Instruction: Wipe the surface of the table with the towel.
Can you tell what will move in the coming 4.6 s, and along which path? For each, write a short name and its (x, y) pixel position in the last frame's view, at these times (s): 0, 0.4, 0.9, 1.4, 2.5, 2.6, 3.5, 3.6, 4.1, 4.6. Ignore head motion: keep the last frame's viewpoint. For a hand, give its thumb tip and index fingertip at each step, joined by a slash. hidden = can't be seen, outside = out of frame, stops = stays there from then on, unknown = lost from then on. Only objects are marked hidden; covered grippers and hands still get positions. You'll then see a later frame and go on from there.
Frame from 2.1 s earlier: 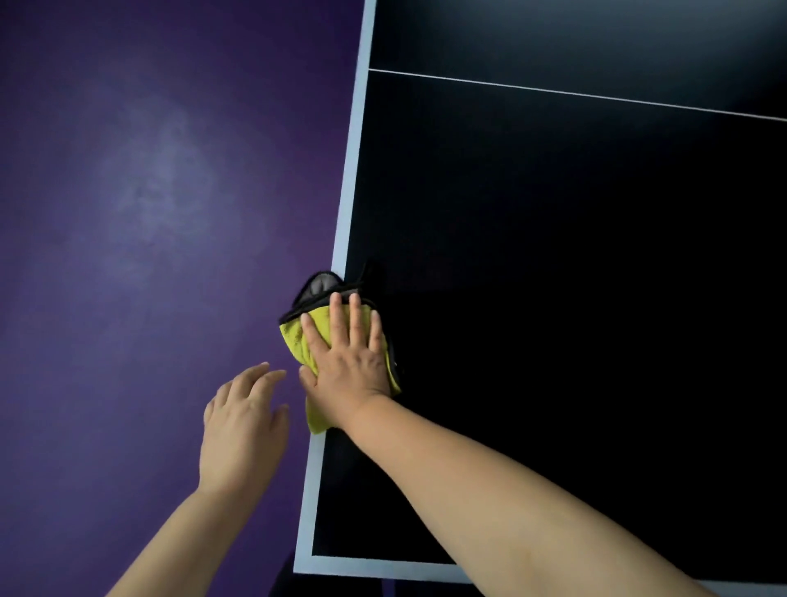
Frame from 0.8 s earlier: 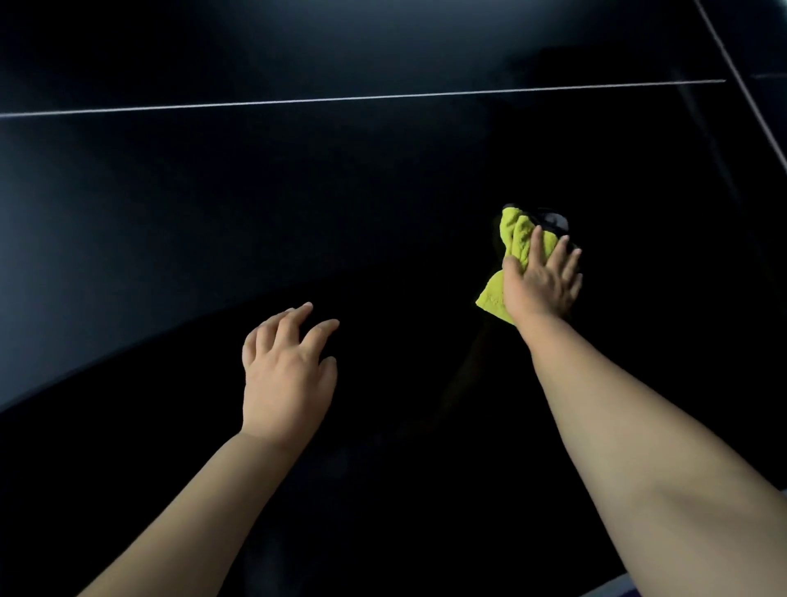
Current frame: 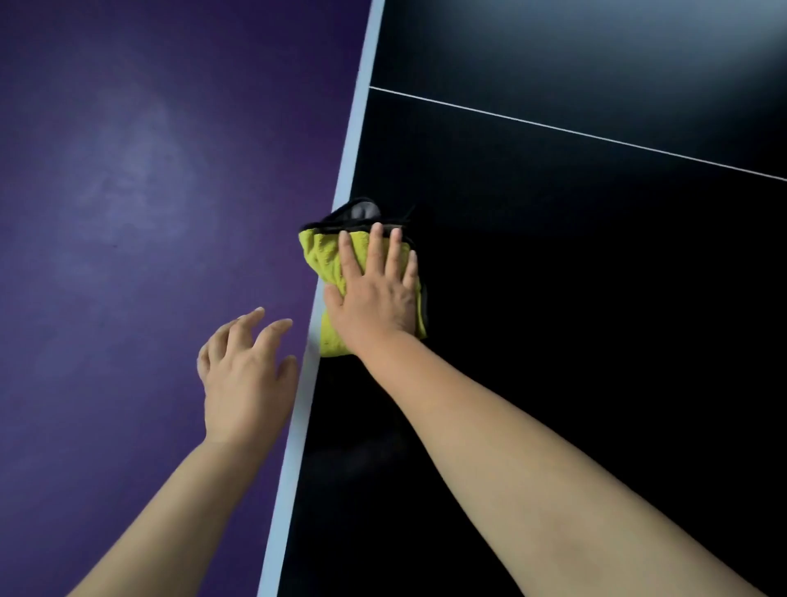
yellow-green towel with black trim: (364, 276) (410, 247) (684, 260) (726, 270) (381, 132) (420, 131) (773, 184) (777, 186) outside (697, 223)
left hand: (281, 365)/(282, 326) (346, 340)/(346, 305) (579, 325)/(575, 297) (548, 296)/(553, 265) (353, 219)/(352, 189) (388, 214)/(387, 184) (701, 262)/(694, 239) (707, 268)/(701, 244) (721, 300)/(725, 273) (597, 249)/(593, 224)
right hand: (330, 281)/(347, 230) (390, 250)/(395, 202) (675, 255)/(699, 222) (721, 261)/(753, 243) (364, 127)/(366, 87) (407, 124)/(411, 85) (764, 172)/outside (763, 175)/outside (777, 266)/outside (684, 212)/(723, 199)

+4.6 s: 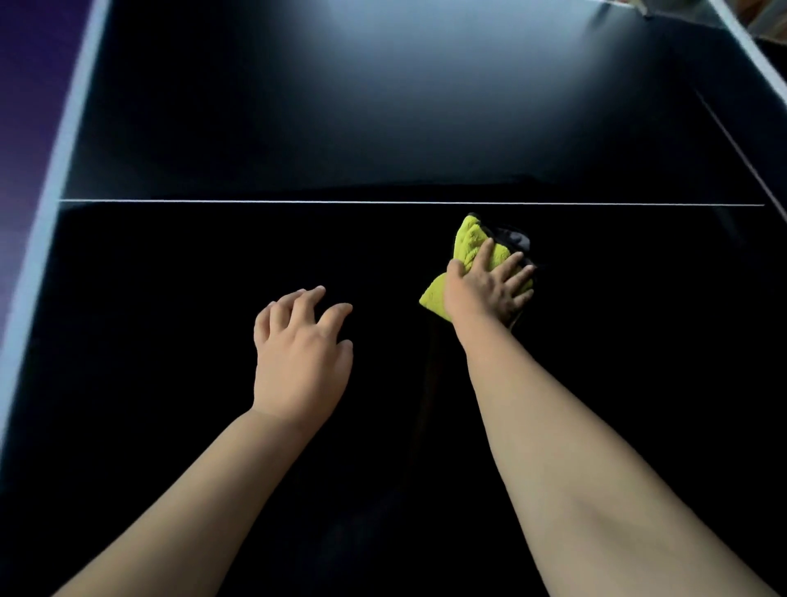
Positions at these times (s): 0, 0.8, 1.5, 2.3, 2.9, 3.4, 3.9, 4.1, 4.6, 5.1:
yellow-green towel with black trim: (477, 268) (60, 190) (463, 172) (628, 295) outside outside (576, 411) (546, 321) (515, 341) outside
left hand: (343, 342)/(341, 309) outside (449, 244)/(440, 216) (601, 352)/(580, 320) outside outside (526, 531)/(509, 481) (507, 468)/(492, 422) (443, 530)/(422, 480) outside
right hand: (459, 262)/(494, 240) (19, 194)/(29, 147) (452, 168)/(456, 140) (602, 292)/(632, 264) outside/(707, 582) outside (539, 416)/(580, 367) (514, 328)/(546, 284) (497, 362)/(483, 308) outside/(504, 590)

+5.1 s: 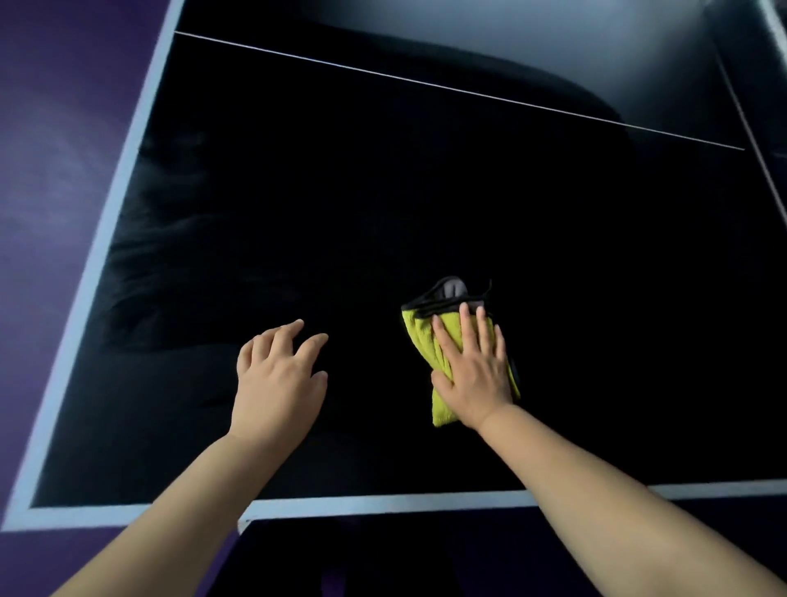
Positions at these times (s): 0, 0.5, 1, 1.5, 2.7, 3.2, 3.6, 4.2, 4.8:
yellow-green towel with black trim: (457, 351) (319, 398) (128, 353) (219, 487) (622, 353) (625, 232) (642, 164) (700, 224) (682, 399)
left hand: (315, 377)/(316, 337) (119, 434)/(121, 387) outside (127, 531)/(115, 475) (587, 366)/(578, 330) (621, 275)/(611, 248) (662, 230)/(649, 206) (690, 284)/(675, 257) (710, 442)/(686, 405)
right hand: (435, 368)/(440, 315) (289, 387)/(344, 354) (76, 372)/(92, 306) (194, 528)/(170, 464) (609, 369)/(602, 323) (616, 244)/(613, 207) (637, 172)/(631, 143) (686, 235)/(687, 200) (672, 423)/(659, 375)

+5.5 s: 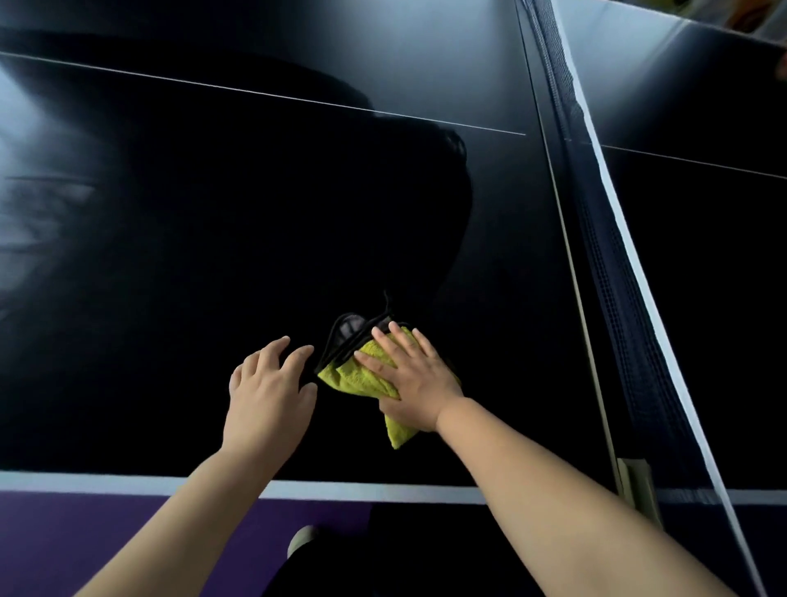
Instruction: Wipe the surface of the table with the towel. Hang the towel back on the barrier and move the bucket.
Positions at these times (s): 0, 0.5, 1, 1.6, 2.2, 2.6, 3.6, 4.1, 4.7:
yellow-green towel with black trim: (384, 372) (459, 194) (502, 154) (481, 301) (495, 447) (520, 314) (529, 193) (558, 404) (580, 584)
left hand: (312, 379)/(307, 338) (425, 251)/(419, 226) (439, 227)/(434, 204) (408, 312)/(405, 279) (405, 380)/(407, 337) (434, 326)/(432, 292) (488, 240)/(484, 214) (469, 324)/(474, 288) (482, 514)/(509, 449)
right hand: (378, 395)/(356, 348) (456, 210)/(448, 176) (494, 158)/(499, 133) (456, 309)/(473, 271) (486, 471)/(489, 407) (503, 324)/(515, 279) (517, 201)/(524, 169) (548, 413)/(566, 367) outside/(631, 536)

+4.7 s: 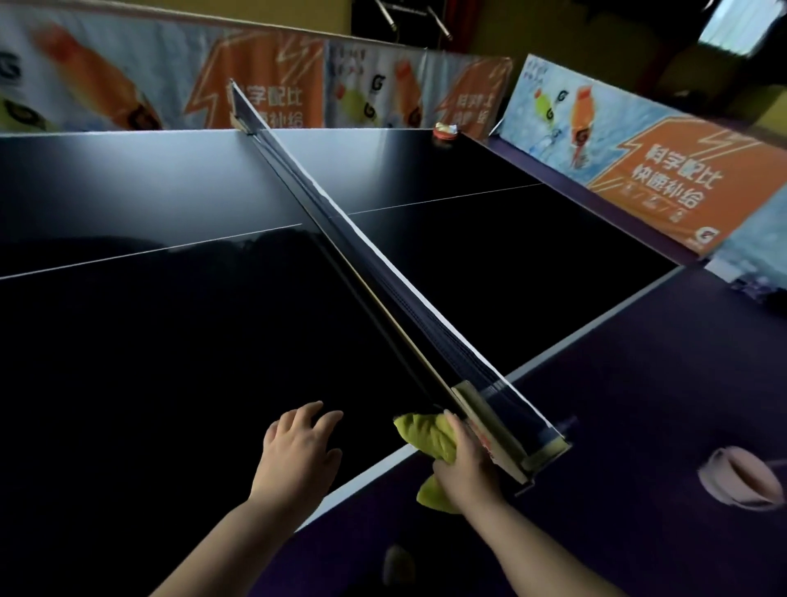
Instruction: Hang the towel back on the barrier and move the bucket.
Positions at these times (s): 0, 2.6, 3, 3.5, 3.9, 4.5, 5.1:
yellow-green towel with black trim: (435, 455) hidden hidden outside outside outside outside

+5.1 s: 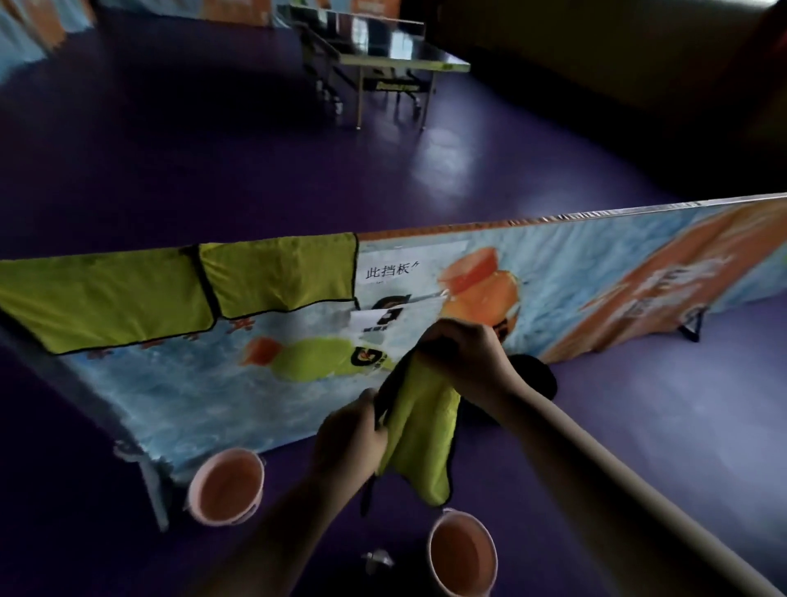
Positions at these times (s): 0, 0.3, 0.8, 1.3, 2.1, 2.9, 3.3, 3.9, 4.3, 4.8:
yellow-green towel with black trim: (418, 425) (425, 382) (428, 306) (420, 215) (417, 254) (405, 265) hidden hidden hidden hidden
pink plastic bucket: (462, 554) (462, 554) (462, 554) (462, 554) (462, 554) (462, 554) (462, 554) (453, 558) (416, 531) (327, 488)
left hand: (381, 416)/(379, 395) (376, 383)/(378, 379) (345, 291)/(356, 282) (364, 158)/(368, 154) (382, 254)/(389, 235) (398, 485)/(409, 466) (434, 541)/(435, 522) (430, 542)/(432, 525) (390, 523)/(397, 505) (303, 497)/(304, 492)
right hand: (418, 353)/(418, 351) (439, 325)/(438, 321) (463, 239)/(465, 241) (477, 147)/(478, 153) (463, 261)/(457, 249) (504, 558)/(499, 546) (491, 590)/(486, 576) (483, 570)/(484, 571) (444, 536)/(448, 524) (356, 478)/(353, 470)

